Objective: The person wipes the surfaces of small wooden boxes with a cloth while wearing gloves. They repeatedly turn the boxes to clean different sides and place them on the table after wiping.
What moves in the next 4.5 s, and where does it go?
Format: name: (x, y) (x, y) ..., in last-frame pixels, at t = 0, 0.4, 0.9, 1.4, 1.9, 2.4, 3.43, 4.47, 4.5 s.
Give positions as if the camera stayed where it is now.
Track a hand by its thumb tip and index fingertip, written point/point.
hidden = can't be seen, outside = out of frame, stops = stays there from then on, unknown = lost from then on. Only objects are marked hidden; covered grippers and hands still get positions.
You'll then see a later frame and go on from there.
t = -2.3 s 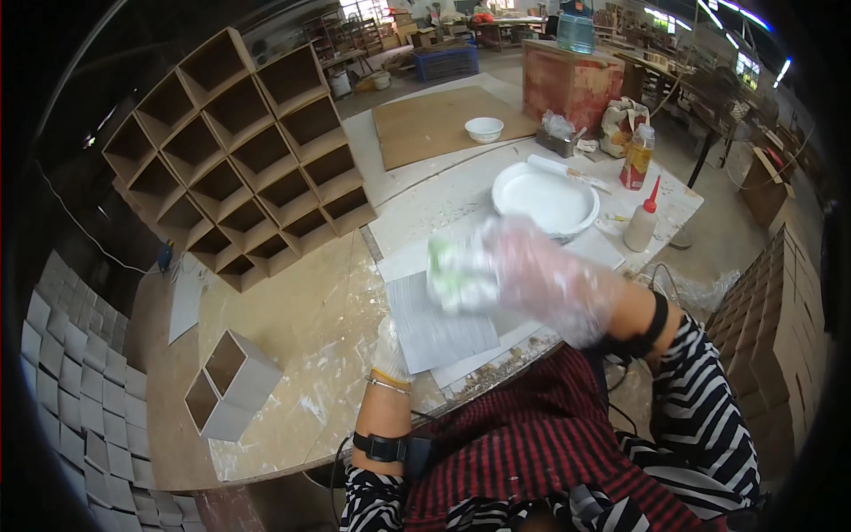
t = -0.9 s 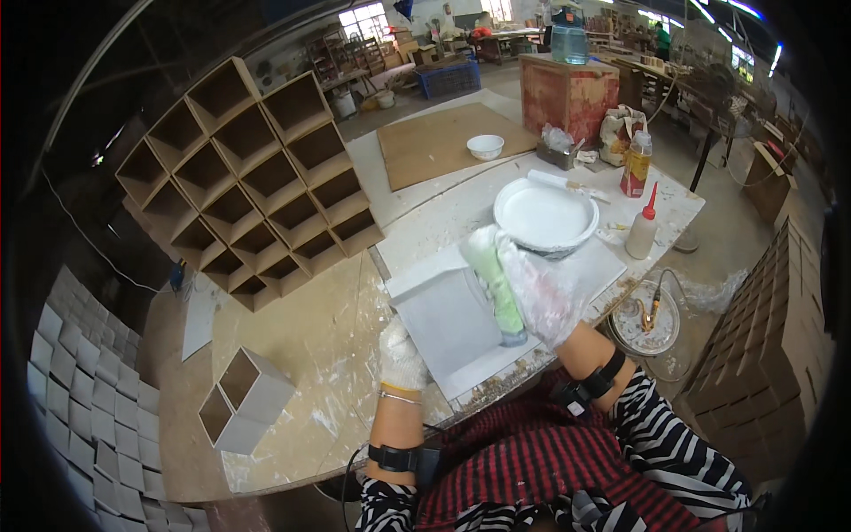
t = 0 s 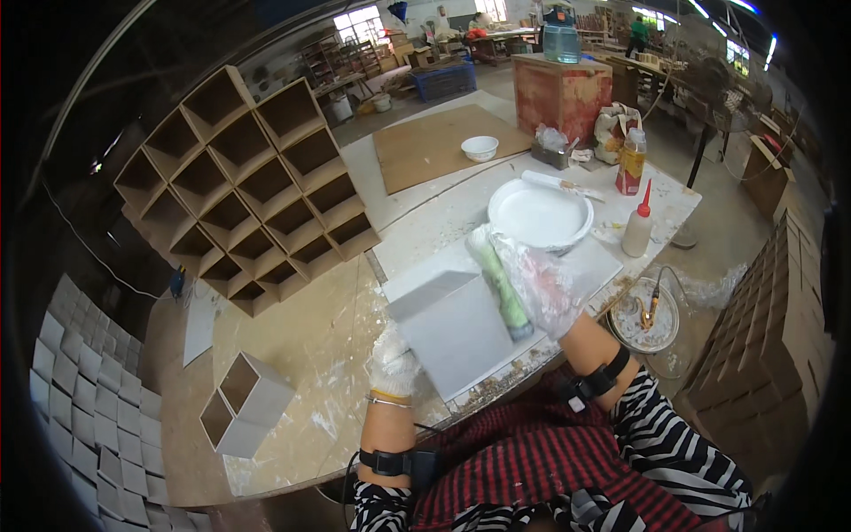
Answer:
small white-coated wooden box: (449, 330) (448, 321) (448, 326) (430, 318) (443, 331) (447, 337) (453, 330) (421, 298) (417, 300)
green cloth: (501, 286) (508, 299) (505, 307) (478, 303) (445, 305) (451, 288) (494, 272) (432, 335) (425, 344)
right hand: (502, 274)/(496, 245) (513, 275)/(494, 276) (527, 283)/(505, 293) (493, 321)/(480, 307) (472, 326)/(443, 323) (466, 318)/(444, 296) (483, 249)/(471, 234) (453, 346)/(435, 335) (444, 360)/(427, 350)

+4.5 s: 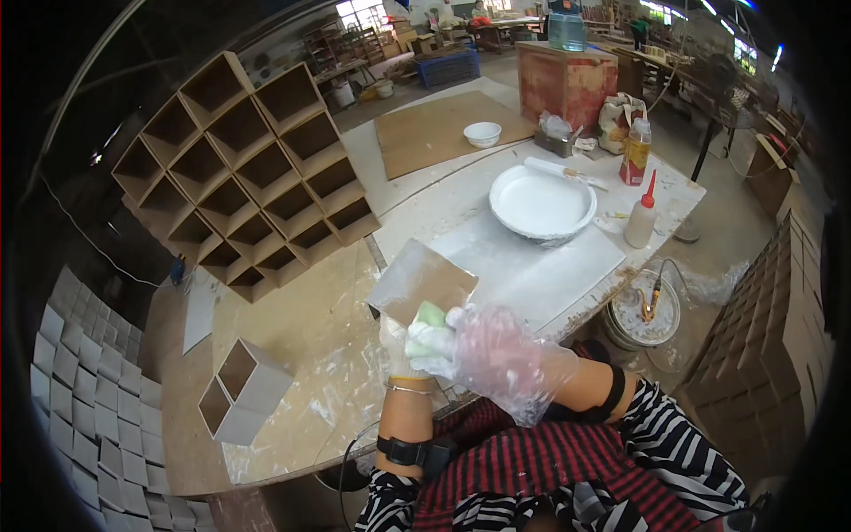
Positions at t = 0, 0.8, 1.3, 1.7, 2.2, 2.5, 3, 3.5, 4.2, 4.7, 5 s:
small white-coated wooden box: (422, 285) (423, 292) (428, 307) (442, 310) (439, 294) (448, 285) (441, 290) (444, 293) (456, 291) (446, 293) (456, 302)
green cloth: (428, 329) (470, 271) (461, 278) (459, 260) (449, 327) (451, 338) (549, 205) (554, 202) (458, 258) (435, 277) (442, 249)
left hand: (397, 305)/(416, 284) (416, 302)/(422, 274) (420, 304)/(424, 287) (395, 295)/(408, 279) (436, 302)/(446, 290) (442, 295)/(450, 281) (400, 283)/(429, 270) (398, 288)/(428, 270) (415, 283)/(440, 276) stops
right hand: (447, 345)/(430, 334) (475, 298)/(453, 288) (469, 303)/(449, 300) (465, 291)/(454, 277) (459, 334)/(452, 328) (470, 363)/(450, 351) (555, 208)/(558, 206) (567, 209)/(569, 201) (469, 270)/(456, 257) (462, 298)/(434, 290) (468, 273)/(432, 262)

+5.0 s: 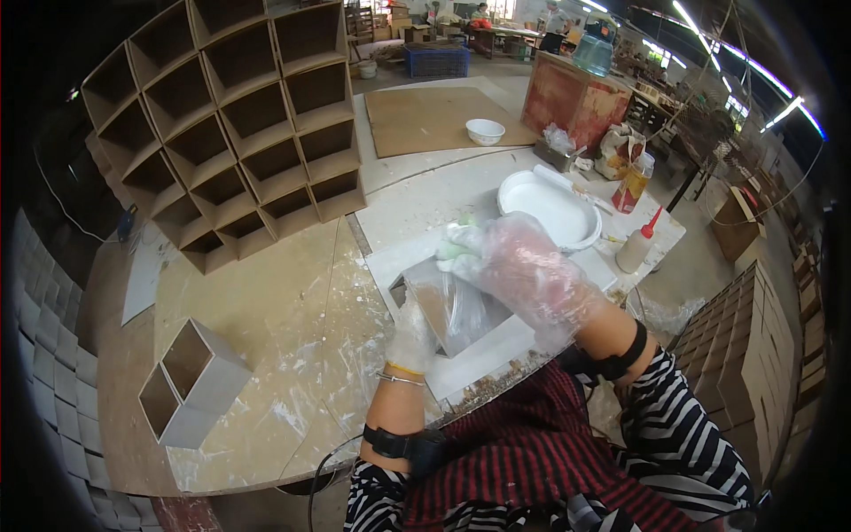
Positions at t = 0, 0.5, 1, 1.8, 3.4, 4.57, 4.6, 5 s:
small white-coated wooden box: (449, 305) (442, 298) (449, 278) (422, 277) (439, 287) (430, 283) (427, 283) (433, 303)
green cloth: (459, 245) (441, 276) (451, 319) (450, 322) (504, 264) (484, 322) (486, 316) (424, 292)
left hand: (403, 278)/(432, 271) (402, 272)/(438, 259) (430, 277)/(452, 269) (398, 270)/(413, 248) (389, 270)/(422, 250) (375, 273)/(403, 254) (374, 274)/(401, 254) (385, 279)/(414, 266)
right hand: (484, 277)/(445, 258) (463, 301)/(428, 286) (473, 348)/(454, 327) (455, 336)/(442, 319) (506, 275)/(481, 273) (482, 332)/(469, 320) (486, 329)/(476, 318) (429, 309)/(404, 300)

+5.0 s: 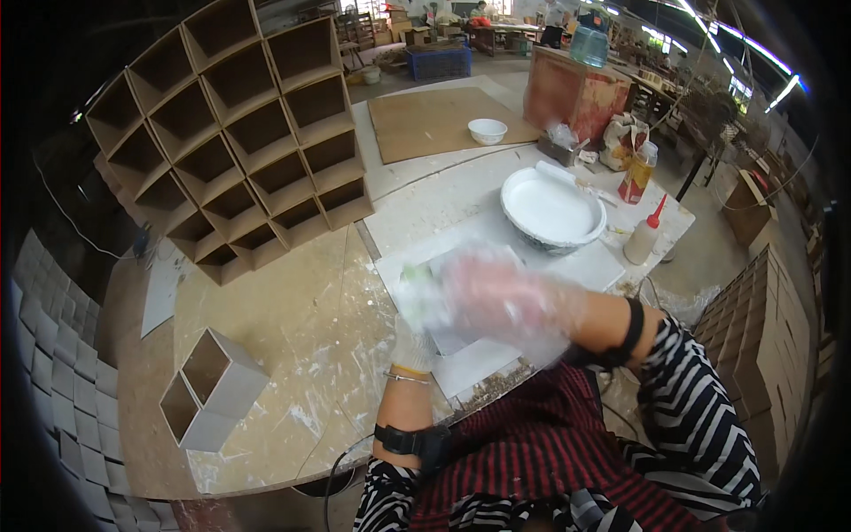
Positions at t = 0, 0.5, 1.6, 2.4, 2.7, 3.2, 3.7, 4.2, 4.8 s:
small white-coated wooden box: (444, 303) (430, 283) (388, 308) (433, 297) (444, 294) stops
green cloth: (419, 291) (491, 320) (549, 282) stops
thin metal scraper blade: hidden hidden hidden (486, 297) (488, 302) (476, 309) stops
left hand: (397, 281)/(424, 268) (371, 279)/(401, 254) (343, 297)/(367, 269) (383, 306)/(412, 278) (392, 291)/(417, 273) (396, 294)/(415, 276) stops
right hand: (435, 309)/(412, 300) (503, 343)/(487, 331) (647, 250)/(646, 254) (516, 304)/(511, 304) (507, 313)/(513, 297) (492, 330)/(491, 315) (495, 340)/(487, 317) stops

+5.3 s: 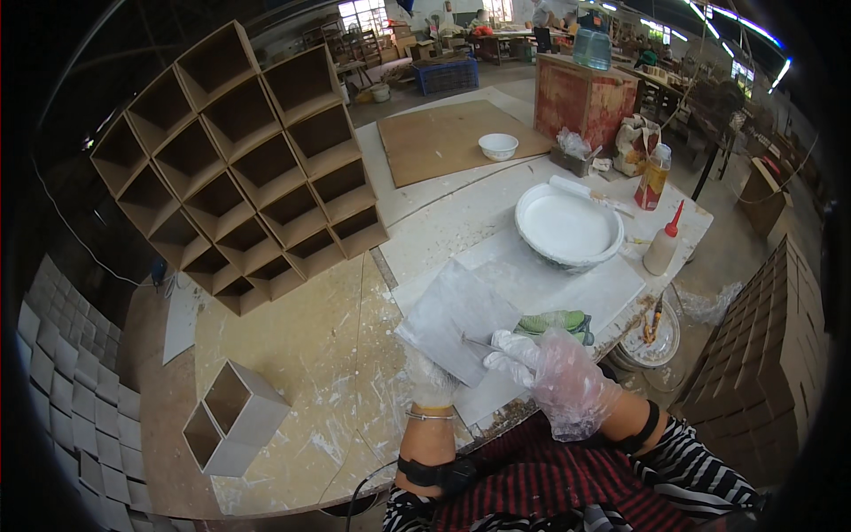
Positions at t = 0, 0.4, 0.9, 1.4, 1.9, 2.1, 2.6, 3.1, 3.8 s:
right hand: (513, 371)/(491, 353) (503, 368)/(499, 346) (499, 369)/(503, 331) (512, 365)/(493, 344) stops

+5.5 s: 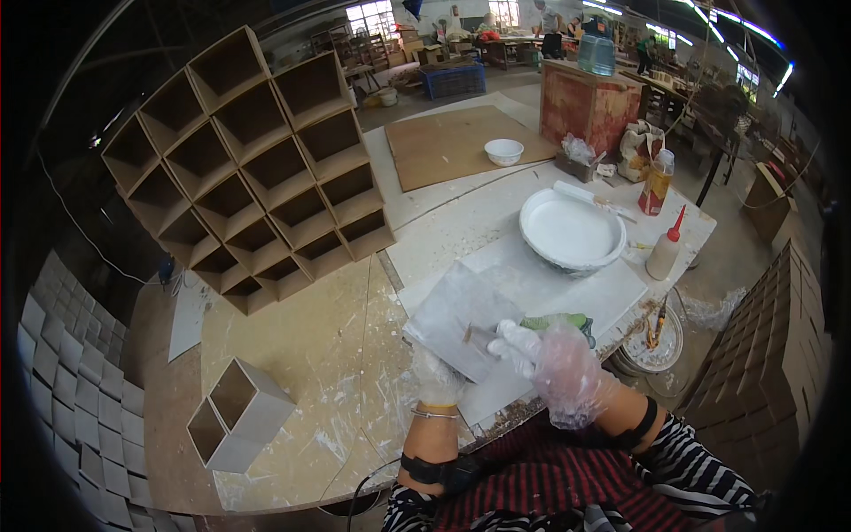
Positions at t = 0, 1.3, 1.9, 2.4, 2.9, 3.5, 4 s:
small white-coated wooden box: (461, 321) (433, 327) (420, 335) (428, 323) (442, 311) (462, 318) (459, 320)
green cloth: (557, 323) (557, 323) (557, 323) (518, 328) (453, 327) (528, 237) (571, 236)
thin metal scraper blade: (485, 332) (694, 261) hidden hidden hidden hidden hidden
left hand: (410, 327)/(440, 304) (395, 320)/(418, 299) (391, 322)/(401, 303) (383, 327)/(406, 298) (409, 323)/(439, 294) (412, 316)/(440, 297) (410, 316)/(439, 297)
right hand: (512, 365)/(502, 341) (676, 285)/(679, 261) (683, 256)/(685, 253) (517, 357)/(514, 324) (471, 326)/(454, 311) (535, 260)/(536, 248) (571, 233)/(588, 233)

